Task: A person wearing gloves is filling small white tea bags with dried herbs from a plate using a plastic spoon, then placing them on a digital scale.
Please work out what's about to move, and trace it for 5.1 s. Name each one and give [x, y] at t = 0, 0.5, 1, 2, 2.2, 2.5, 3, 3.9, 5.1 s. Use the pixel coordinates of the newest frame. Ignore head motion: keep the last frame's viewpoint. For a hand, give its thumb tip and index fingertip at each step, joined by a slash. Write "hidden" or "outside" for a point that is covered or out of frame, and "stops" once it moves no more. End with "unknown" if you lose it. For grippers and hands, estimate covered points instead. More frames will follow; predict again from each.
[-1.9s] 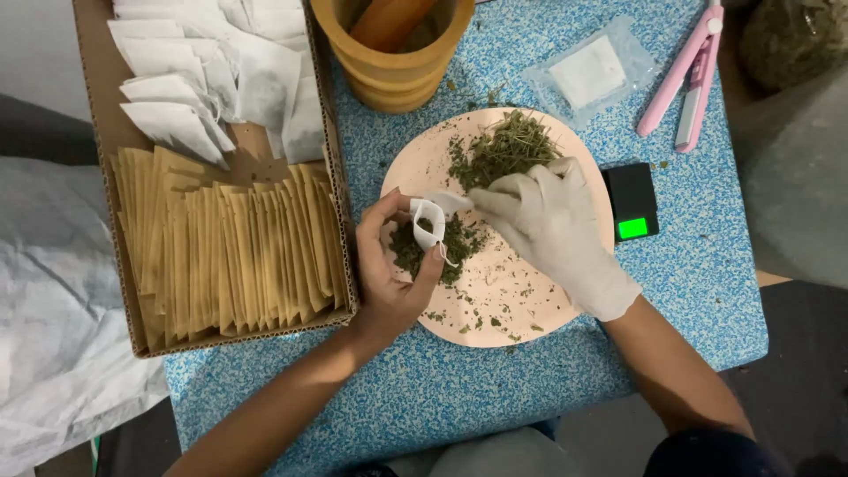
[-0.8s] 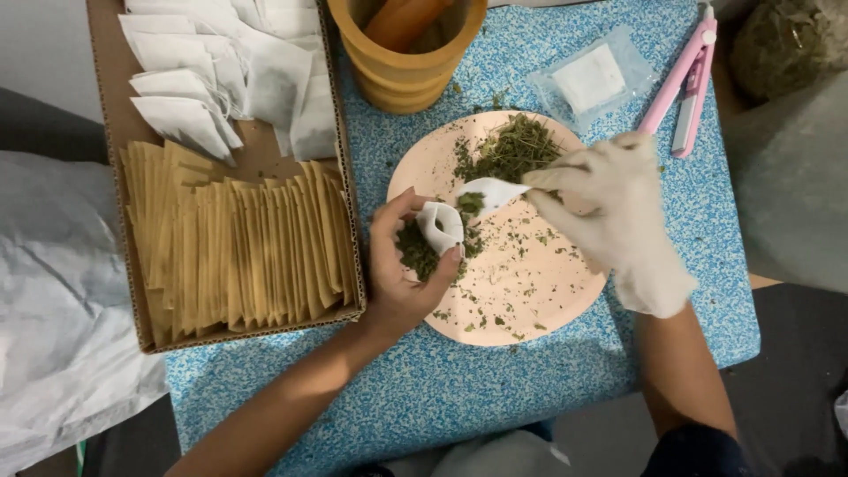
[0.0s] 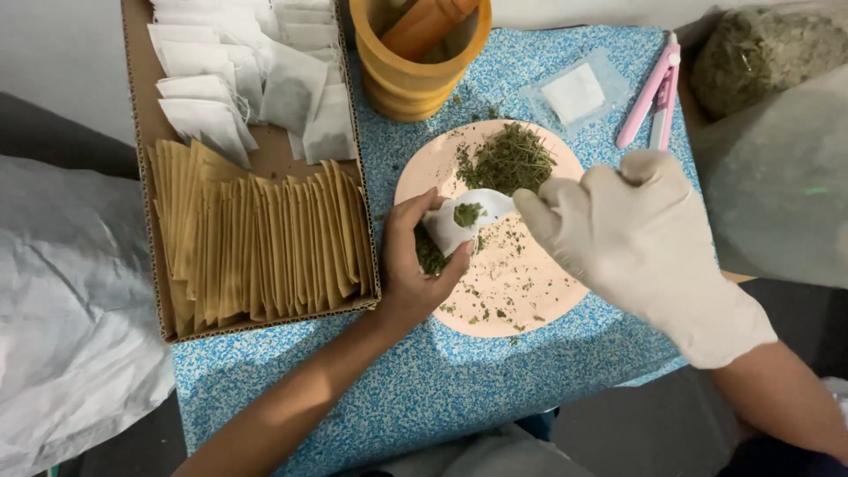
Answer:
white plastic spoon: [505, 204] [540, 193] [527, 228] [525, 225] [529, 223] [538, 242] [509, 246] [524, 220] [489, 260]
left hand: [468, 244]/[433, 193] [465, 244]/[434, 196] [474, 247]/[440, 194] [480, 246]/[449, 202] [480, 245]/[451, 198] [476, 245]/[446, 198] [473, 243]/[438, 190] [474, 238]/[438, 189] [430, 223]/[444, 186]
right hand: [594, 171]/[561, 205] [612, 167]/[586, 189] [550, 242]/[552, 239] [554, 245]/[552, 251] [552, 245]/[551, 254] [554, 260]/[557, 257] [523, 254]/[526, 248] [549, 229]/[560, 233] [506, 283]/[512, 272]

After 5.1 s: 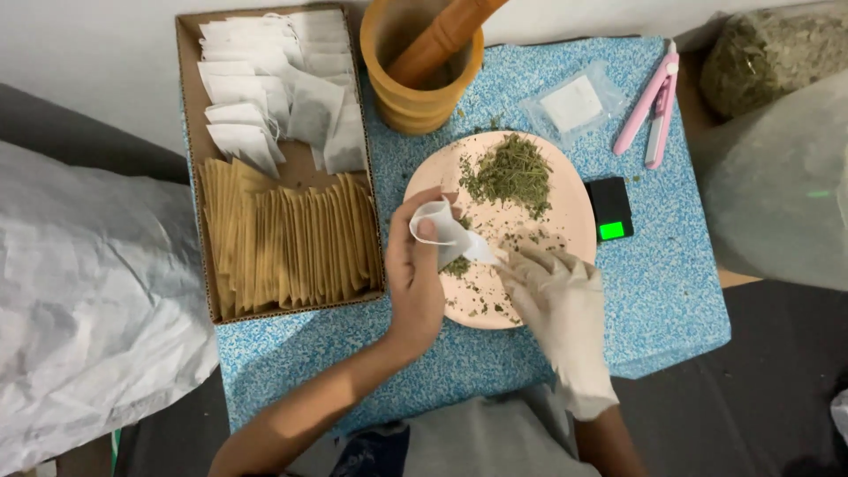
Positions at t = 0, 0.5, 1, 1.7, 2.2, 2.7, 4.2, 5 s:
white plastic spoon: [492, 258] [502, 265] [513, 272] stops
white drawstring tea bag: [441, 235] [521, 262] [522, 223] [524, 202] [555, 210] [626, 231] [629, 192] [619, 198]
left hand: [427, 228]/[441, 195] [512, 247]/[542, 207] [507, 217]/[524, 177] [526, 231]/[529, 202] [553, 240]/[549, 239] [624, 217]/[622, 207] [606, 174]/[608, 167] [602, 179]/[593, 165]
right hand: [504, 279]/[510, 270] [527, 260]/[534, 228] [536, 218]/[551, 218] [538, 181]/[561, 192] [570, 189]/[591, 196] [629, 214]/[637, 190] [627, 186]/[635, 155] [649, 168]/[640, 159]

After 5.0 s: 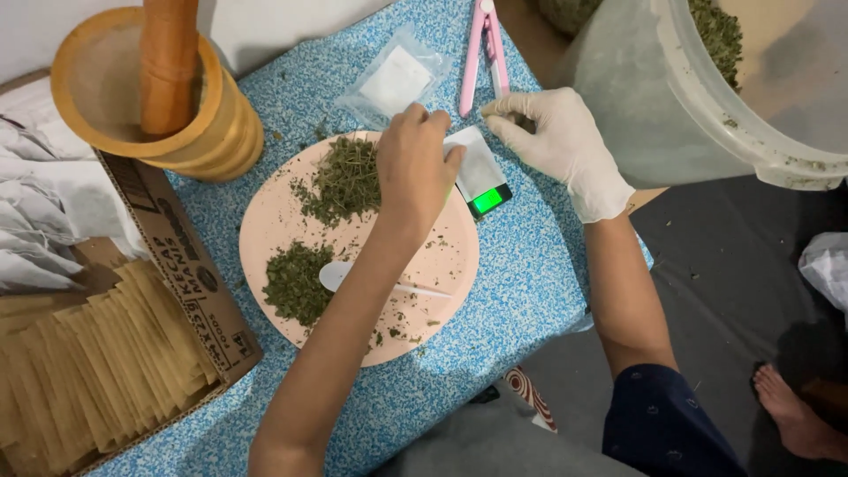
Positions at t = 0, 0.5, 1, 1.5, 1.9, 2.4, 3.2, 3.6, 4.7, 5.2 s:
white drawstring tea bag: [476, 163] [476, 163] [476, 163] [476, 163] [476, 163] [476, 163] [473, 166] [472, 161] outside [73, 247]
left hand: [459, 147]/[443, 136] [438, 136]/[438, 136] [435, 138]/[427, 152] [441, 142]/[421, 163] [441, 144]/[432, 140] [442, 143]/[428, 142] [443, 144]/[433, 159] [454, 138]/[436, 163] outside outside
right hand: [492, 120]/[482, 114] [496, 115]/[492, 118] [492, 120]/[496, 135] [494, 119]/[496, 133] [484, 120]/[489, 121] [483, 127]/[488, 121] [485, 131]/[487, 124] [476, 165]/[473, 152] outside outside

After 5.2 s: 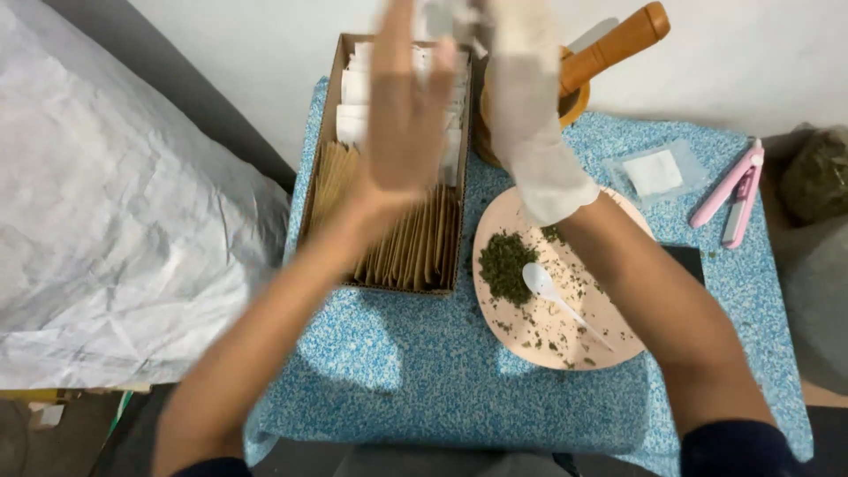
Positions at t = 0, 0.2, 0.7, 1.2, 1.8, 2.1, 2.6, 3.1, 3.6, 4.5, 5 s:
left hand: [456, 37]/outside [554, 211]/[504, 97] [751, 394]/[722, 240] outside/[835, 241] outside/[843, 168] outside/[807, 235] [791, 327]/[786, 222] [765, 332]/[751, 235] [715, 183]/[787, 120] [651, 218]/[658, 161] [628, 177]/[609, 180]

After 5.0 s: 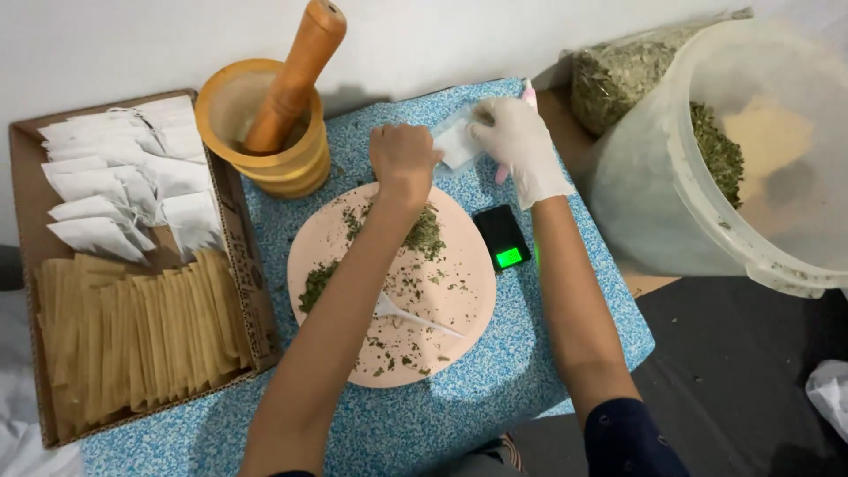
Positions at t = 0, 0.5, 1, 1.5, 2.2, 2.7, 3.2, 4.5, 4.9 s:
white drawstring tea bag: [457, 143] [472, 134] [475, 137] [430, 137] [364, 162] [321, 163] [309, 144] [329, 154] [348, 188]
clear plastic pouch: [458, 140] [475, 129] [487, 123] [480, 124] [458, 134] [363, 116] stops
left hand: [433, 154]/[419, 162] [454, 155]/[448, 141] [467, 166]/[463, 134] [418, 132]/[415, 158] [357, 161]/[366, 153] [313, 170]/[327, 159] [320, 198]/[285, 201] [347, 198]/[304, 128] [358, 222]/[345, 147]
right hand: [468, 132]/[469, 119] [498, 106]/[493, 103] [515, 94]/[499, 100] [512, 96]/[499, 103] [477, 108]/[485, 93] [369, 174]/[370, 173] [362, 173]/[364, 174] [394, 177]/[394, 103] [395, 188]/[392, 178]

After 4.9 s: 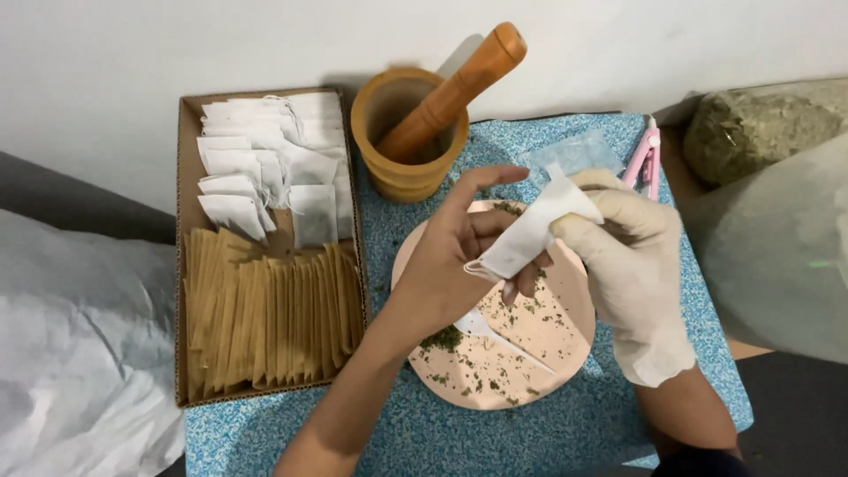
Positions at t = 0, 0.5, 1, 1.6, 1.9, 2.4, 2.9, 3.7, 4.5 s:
white drawstring tea bag: [538, 227] [543, 232] [548, 223] [551, 213] [543, 218] [566, 186] [567, 202] [523, 250] [498, 276]
left hand: [534, 259]/[524, 180] [543, 268]/[539, 225] [538, 254]/[537, 225] [525, 246]/[532, 214] [519, 247]/[527, 212] [498, 207]/[509, 203] [540, 266]/[518, 184] [553, 259]/[548, 185] [497, 281]/[500, 247]
right hand: [554, 225]/[554, 215] [560, 218]/[569, 206] [567, 211]/[579, 199] [565, 205]/[575, 199] [566, 206]/[573, 195] [584, 194]/[597, 182] [596, 190]/[565, 189] [609, 278]/[618, 254] [497, 278]/[505, 274]

